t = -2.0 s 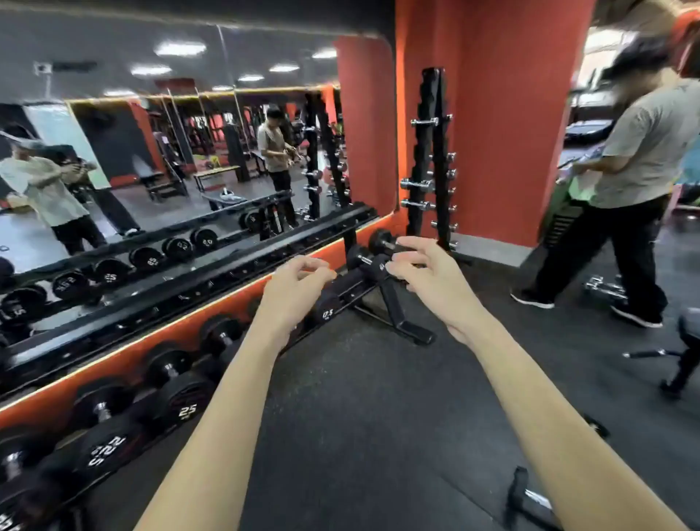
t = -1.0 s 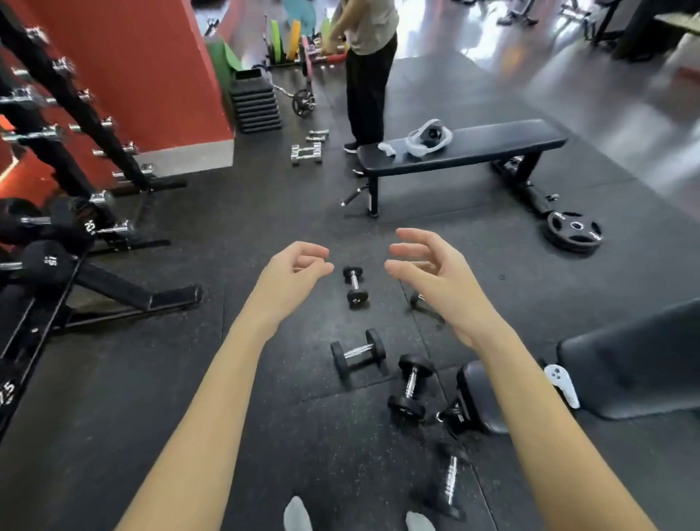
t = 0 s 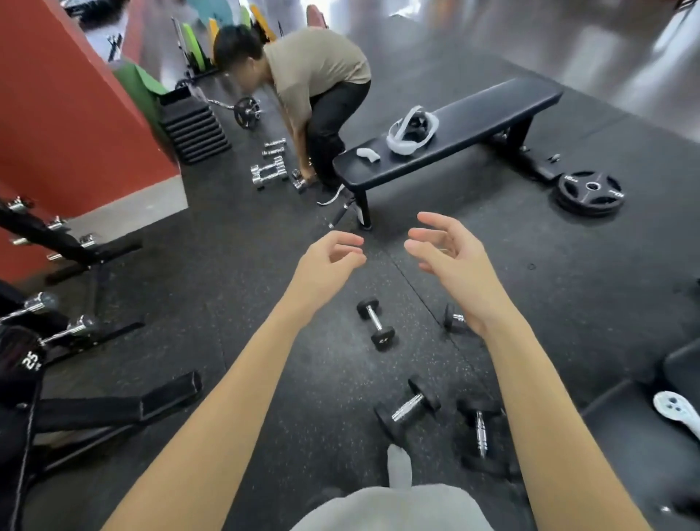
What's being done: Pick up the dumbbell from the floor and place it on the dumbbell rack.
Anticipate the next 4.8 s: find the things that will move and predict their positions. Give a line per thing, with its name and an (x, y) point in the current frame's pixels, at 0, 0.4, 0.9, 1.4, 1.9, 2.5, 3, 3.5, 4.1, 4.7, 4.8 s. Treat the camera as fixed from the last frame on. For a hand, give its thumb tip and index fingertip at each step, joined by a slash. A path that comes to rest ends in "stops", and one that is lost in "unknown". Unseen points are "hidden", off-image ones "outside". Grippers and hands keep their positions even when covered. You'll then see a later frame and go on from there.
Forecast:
small black dumbbell with chrome handle: (375, 323) (375, 323) (375, 323) (375, 323) (375, 320) (326, 237) (146, 146) outside outside outside outside
left hand: (362, 255)/(365, 243) (373, 218)/(378, 207) (364, 219)/(371, 213) (367, 296)/(366, 282) (367, 305)/(363, 302) (305, 234)/(298, 228) (113, 158)/(88, 154) outside outside outside outside
right hand: (408, 241)/(414, 214) (408, 195)/(418, 181) (391, 221)/(403, 221) (382, 304)/(395, 312) (380, 329)/(386, 330) (342, 242)/(346, 237) (176, 141)/(177, 133) outside outside outside outside

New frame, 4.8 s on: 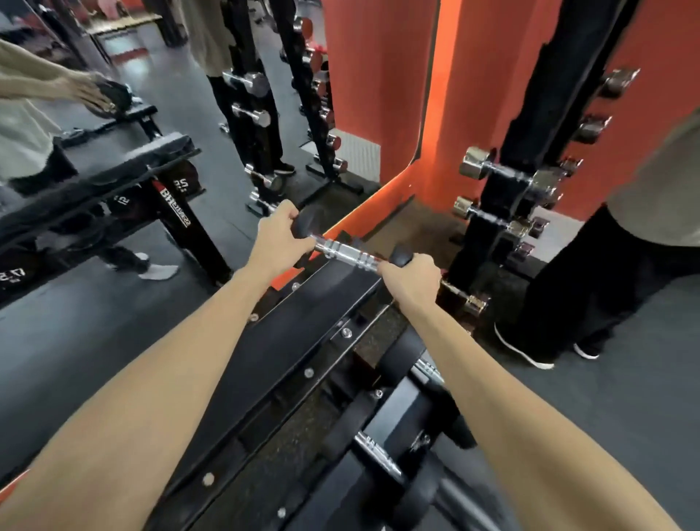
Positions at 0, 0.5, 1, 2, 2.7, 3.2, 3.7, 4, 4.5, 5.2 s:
left hand: (313, 243)/(296, 227) (322, 248)/(315, 236) (349, 241)/(340, 231) unknown
right hand: (381, 260)/(393, 267) (370, 272)/(377, 281) (396, 266)/(422, 263) unknown

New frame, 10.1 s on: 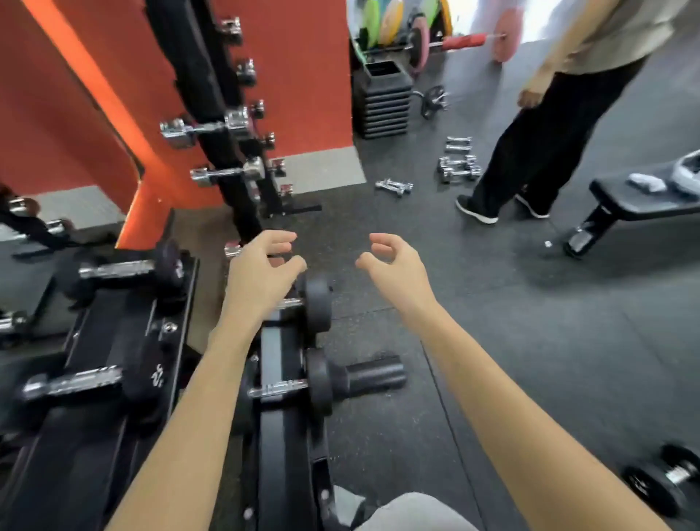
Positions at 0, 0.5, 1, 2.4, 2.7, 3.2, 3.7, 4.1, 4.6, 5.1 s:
left hand: (302, 262)/(299, 238) outside outside outside outside outside outside outside outside unknown
right hand: (359, 255)/(367, 234) outside outside outside outside outside outside outside unknown

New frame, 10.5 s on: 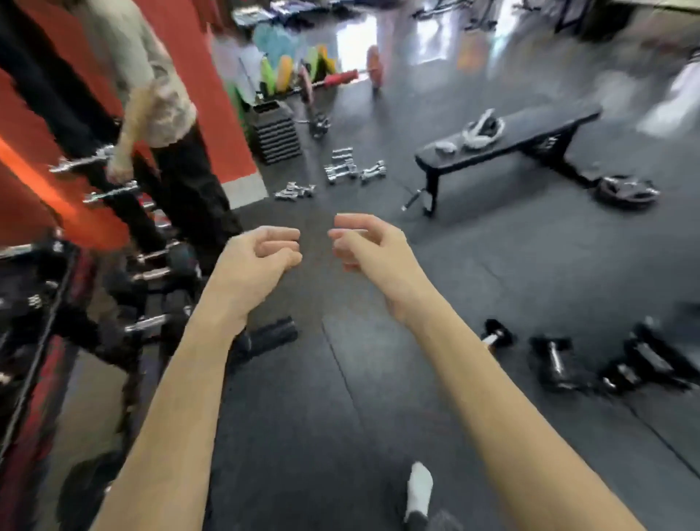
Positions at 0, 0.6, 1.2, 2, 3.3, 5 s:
left hand: (296, 257)/(304, 237) outside outside outside outside unknown
right hand: (340, 240)/(332, 223) outside outside outside outside unknown

